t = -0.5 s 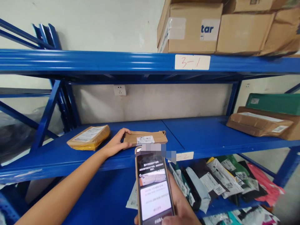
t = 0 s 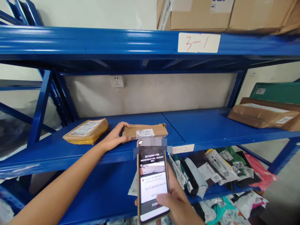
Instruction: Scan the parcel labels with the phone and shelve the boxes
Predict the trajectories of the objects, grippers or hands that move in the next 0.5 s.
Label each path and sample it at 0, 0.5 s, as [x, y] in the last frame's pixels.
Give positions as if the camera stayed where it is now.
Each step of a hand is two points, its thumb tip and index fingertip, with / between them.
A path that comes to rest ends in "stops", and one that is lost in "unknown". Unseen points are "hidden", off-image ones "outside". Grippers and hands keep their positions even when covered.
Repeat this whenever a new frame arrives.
smartphone: [153, 181] [162, 179]
right hand: [155, 199]/[152, 161] [165, 196]/[166, 159]

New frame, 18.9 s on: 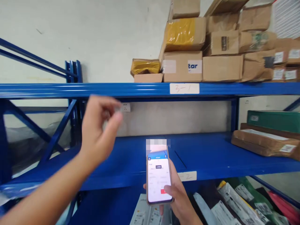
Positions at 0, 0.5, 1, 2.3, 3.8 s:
smartphone: [158, 173] outside outside outside outside
right hand: [164, 186]/[162, 158] outside unknown

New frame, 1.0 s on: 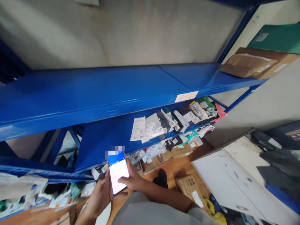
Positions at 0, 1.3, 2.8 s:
left hand: [107, 175]/[115, 165] [107, 184]/[113, 162] [114, 190]/[120, 162]

